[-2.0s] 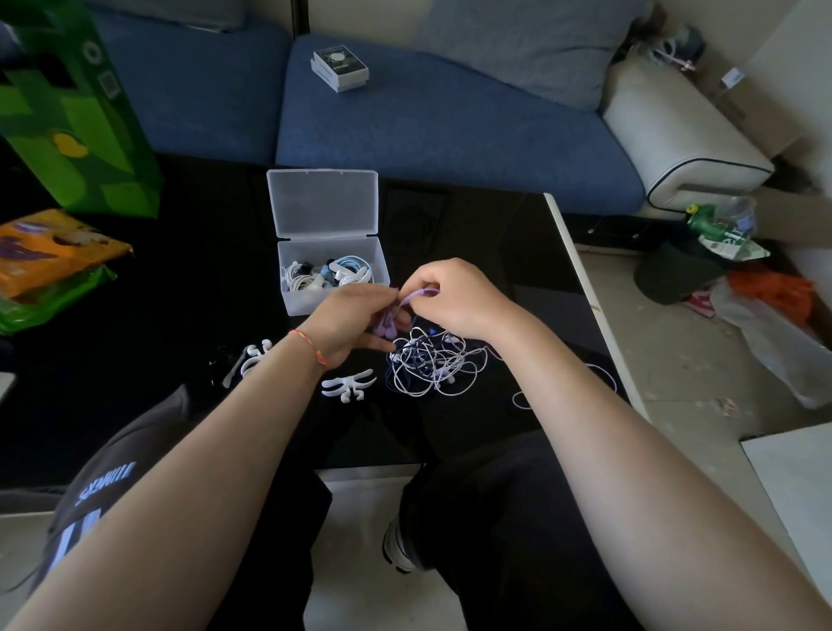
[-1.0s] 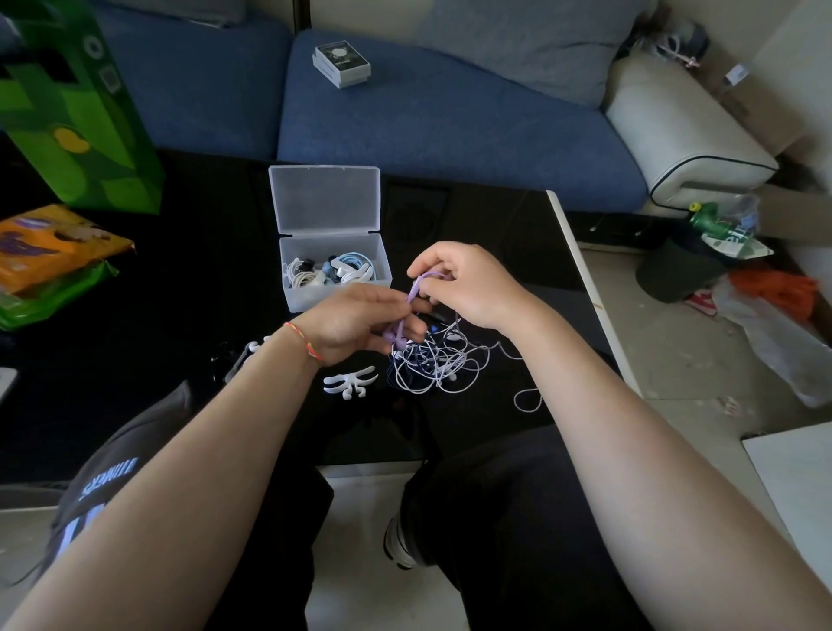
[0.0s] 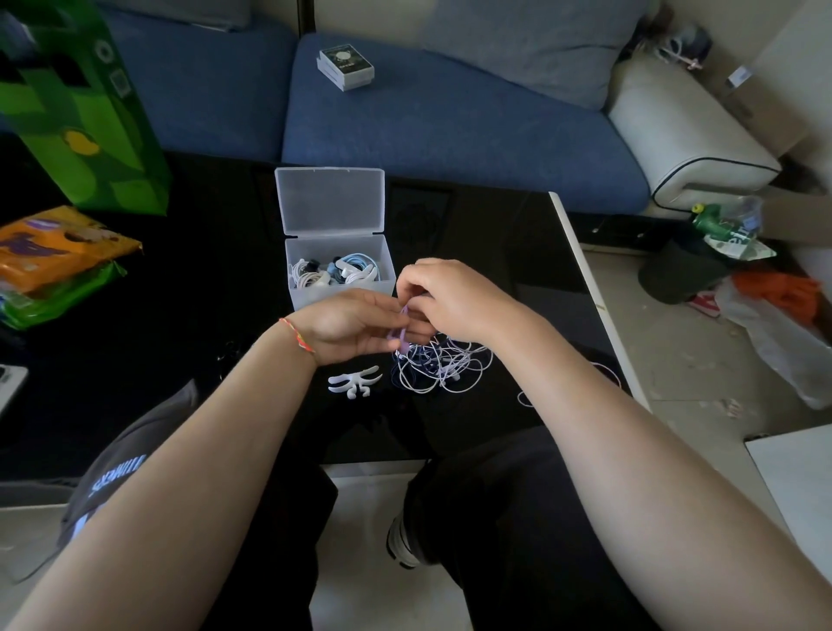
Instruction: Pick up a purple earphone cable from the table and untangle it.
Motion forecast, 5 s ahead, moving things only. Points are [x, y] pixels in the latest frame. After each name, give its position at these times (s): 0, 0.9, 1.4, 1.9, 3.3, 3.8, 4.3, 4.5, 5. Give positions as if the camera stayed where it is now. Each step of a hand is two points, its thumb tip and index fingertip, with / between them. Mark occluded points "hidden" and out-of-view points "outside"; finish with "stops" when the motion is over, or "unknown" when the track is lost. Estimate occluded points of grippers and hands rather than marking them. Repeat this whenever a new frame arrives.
purple earphone cable: [403, 328] [405, 325] [405, 299] [406, 288] [400, 300] [422, 312] [394, 275] [389, 275] [409, 301]
left hand: [408, 322]/[427, 324] [414, 322]/[427, 318] [409, 278]/[430, 280] [408, 275]/[431, 263] [396, 289]/[415, 289] [417, 323]/[437, 303] [393, 279]/[402, 257] [391, 281]/[397, 262] [402, 277]/[415, 294]
right hand: [412, 301]/[405, 306] [420, 296]/[411, 295] [413, 273]/[400, 268] [425, 286]/[397, 271] [417, 269]/[417, 274] [423, 262]/[418, 265] [397, 309]/[401, 330] [393, 315]/[402, 331] [412, 290]/[412, 299]

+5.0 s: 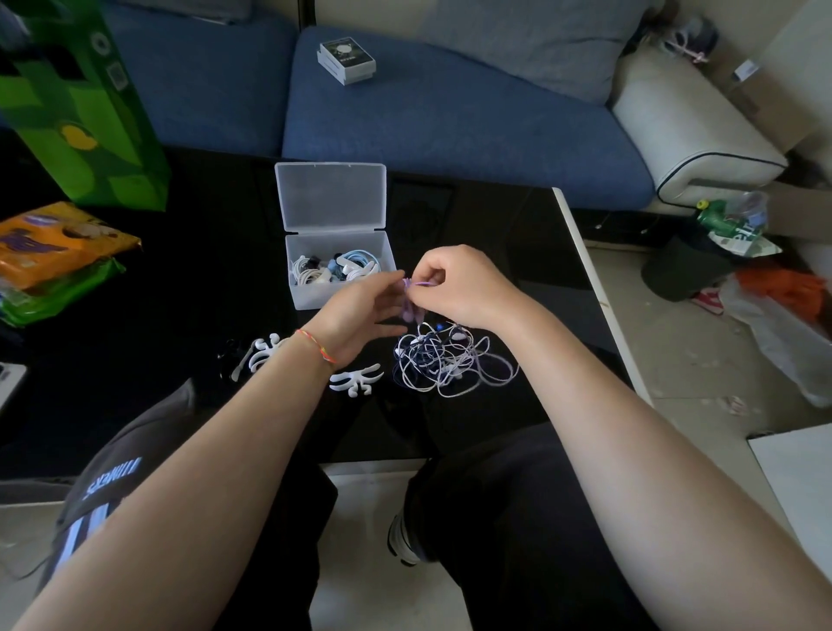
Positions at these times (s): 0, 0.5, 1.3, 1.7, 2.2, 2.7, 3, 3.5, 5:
purple earphone cable: [411, 299] [412, 296] [394, 274] [389, 291] [402, 298] [383, 293] [403, 282] [389, 309] [401, 303]
left hand: [404, 274]/[418, 292] [413, 292]/[431, 284] [395, 267]/[410, 247] [391, 278]/[398, 272] [406, 284]/[422, 294] [383, 279]/[386, 295] [363, 295]/[368, 302] [399, 285]/[393, 300] [399, 288]/[415, 292]
right hand: [414, 288]/[415, 296] [432, 257]/[428, 263] [408, 287]/[410, 297] [413, 300]/[414, 311] [422, 284]/[413, 289] [455, 271]/[449, 278] [500, 255]/[504, 263] [423, 297]/[410, 293] [421, 273]/[420, 281]

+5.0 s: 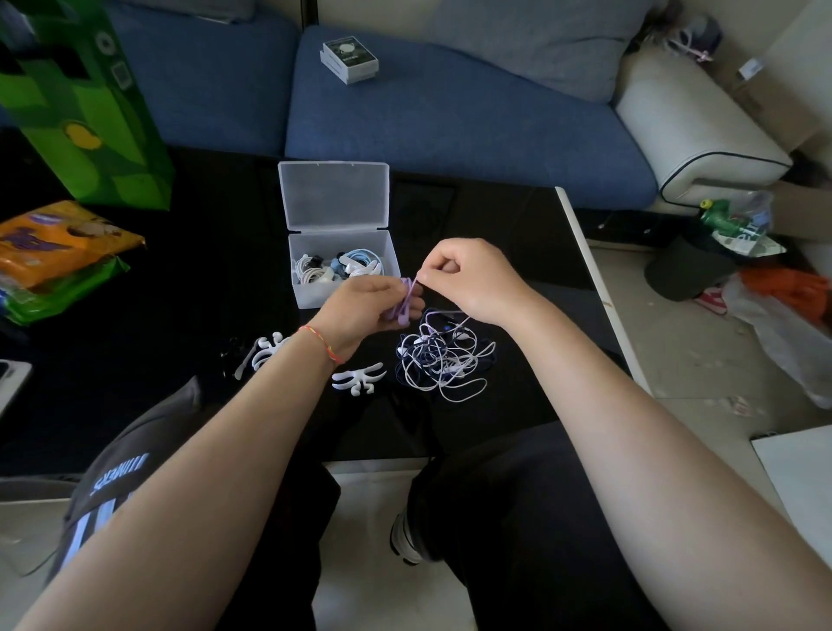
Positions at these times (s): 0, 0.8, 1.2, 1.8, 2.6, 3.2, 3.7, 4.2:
purple earphone cable: [404, 302] [390, 265] [389, 269] [419, 308] [390, 280] [405, 312] [404, 317] [380, 327]
left hand: [402, 286]/[418, 291] [382, 249]/[396, 234] [397, 281]/[405, 268] [424, 294]/[442, 299] [389, 279]/[400, 267] [417, 291]/[431, 305] [405, 300]/[417, 311] [384, 308]/[395, 316]
right hand: [424, 272]/[423, 280] [404, 311]/[403, 328] [402, 303]/[419, 323] [440, 259]/[432, 267] [414, 295]/[418, 313] [420, 277]/[420, 277] [416, 293]/[407, 288] [394, 306]/[392, 300]

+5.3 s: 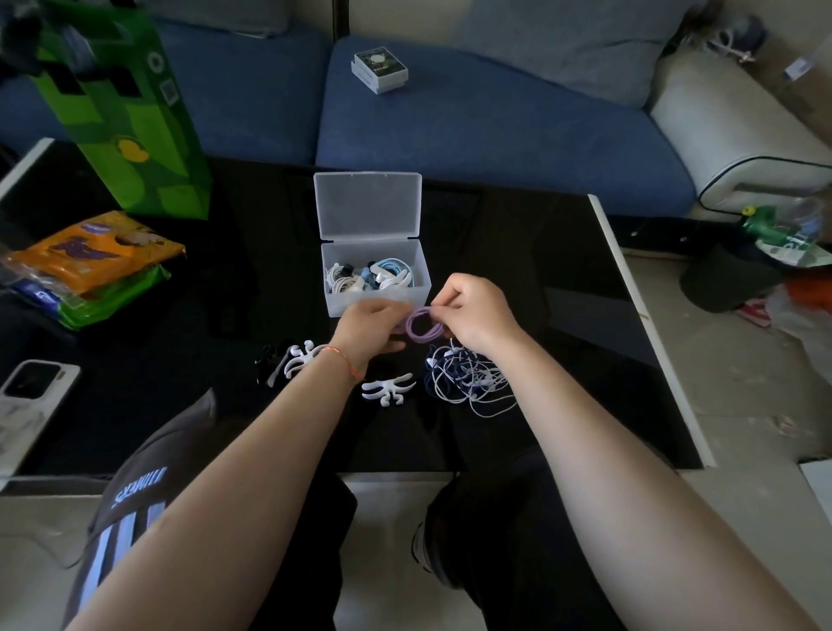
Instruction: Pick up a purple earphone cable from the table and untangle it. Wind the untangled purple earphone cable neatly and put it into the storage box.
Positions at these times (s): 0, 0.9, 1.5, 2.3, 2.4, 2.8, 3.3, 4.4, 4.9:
purple earphone cable: [424, 325] [442, 296] [444, 301] [446, 310] [442, 310] [436, 307] stops
white cable clip: [387, 389] [428, 325] [419, 302] [422, 312] [419, 308] [431, 310] [439, 310] [441, 304] [436, 300]
left hand: [409, 309]/[413, 316] [425, 332]/[440, 314] [427, 309]/[428, 300] [435, 318]/[428, 316] [426, 316]/[420, 312] [424, 313]/[440, 298] [440, 315]/[433, 298] [434, 323]/[440, 298] [436, 311]/[439, 296]
right hand: [434, 312]/[438, 312] [460, 297]/[461, 295] [462, 304]/[465, 302] [470, 296]/[465, 296] [464, 295]/[460, 297] [456, 291]/[457, 296] [456, 290]/[456, 294] [452, 293]/[448, 289] [452, 290]/[448, 290]

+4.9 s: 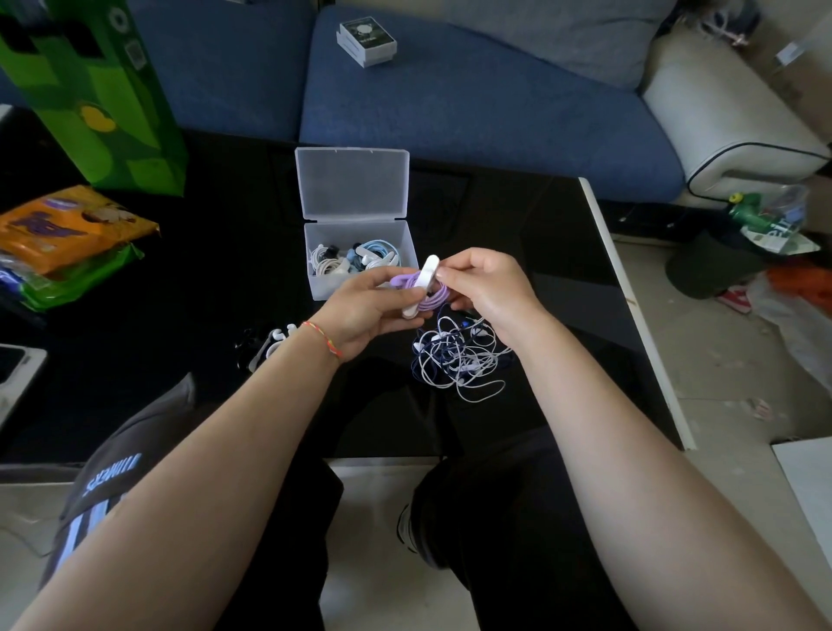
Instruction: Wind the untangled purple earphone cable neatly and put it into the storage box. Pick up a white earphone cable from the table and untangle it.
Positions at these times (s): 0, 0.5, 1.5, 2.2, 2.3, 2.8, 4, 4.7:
purple earphone cable: [422, 290] [412, 277] [399, 276] [373, 217] [356, 225] [327, 249] [337, 257] [337, 257]
white cable clip: [422, 282] [420, 267] [400, 261] [368, 211] [349, 217] [326, 236] [340, 243] [340, 243]
white earphone cable: [460, 358] [460, 358] [460, 358] [460, 358] [460, 358] [460, 358] [458, 331] [437, 332]
left hand: [423, 294]/[426, 278] [413, 283]/[418, 275] [384, 269]/[395, 278] [301, 249]/[304, 237] [306, 265]/[304, 251] [309, 276]/[308, 251] [370, 286]/[385, 281] [410, 325]/[417, 311]
right hand: [440, 273]/[436, 273] [431, 267]/[431, 276] [435, 274]/[425, 265] [411, 231]/[404, 234] [396, 232]/[390, 236] [359, 241]/[367, 251] [512, 317]/[506, 312] [452, 325]/[447, 320]

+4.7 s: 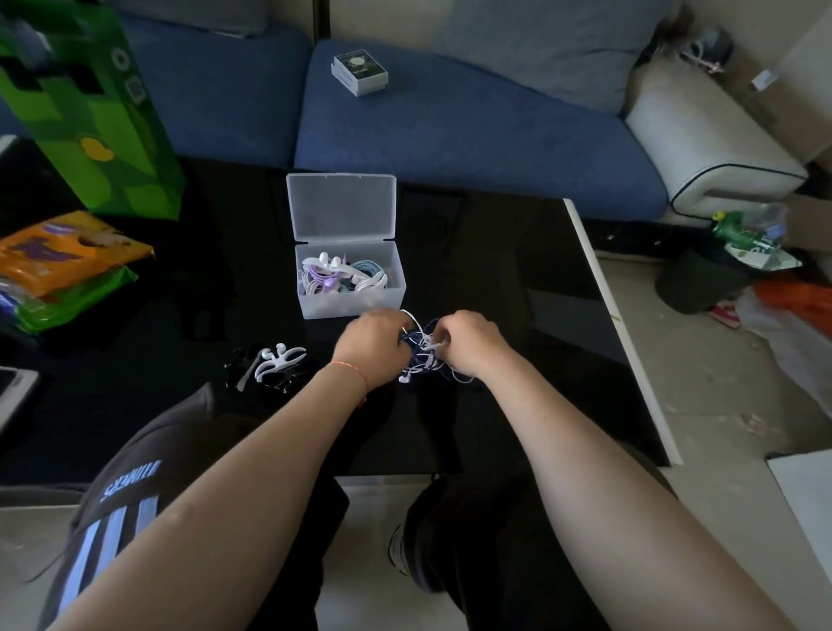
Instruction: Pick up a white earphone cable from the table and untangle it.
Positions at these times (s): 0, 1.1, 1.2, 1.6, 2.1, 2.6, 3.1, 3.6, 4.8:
white earphone cable: [424, 350] [411, 334] [412, 336] [410, 336] [409, 355] [408, 351] [413, 356] [409, 353] [414, 349]
left hand: [396, 343]/[403, 329] [396, 283]/[411, 318] [407, 316]/[411, 337] [358, 295]/[375, 301] [426, 320]/[423, 303] [426, 316]/[424, 330] [430, 322]/[448, 323] [424, 309]/[427, 314] [406, 312]/[411, 323]
right hand: [437, 343]/[432, 338] [458, 295]/[461, 319] [463, 262]/[452, 288] [481, 291]/[483, 308] [445, 290]/[432, 303] [458, 276]/[443, 287] [453, 280]/[438, 289] [450, 319]/[429, 311] [444, 309]/[444, 320]

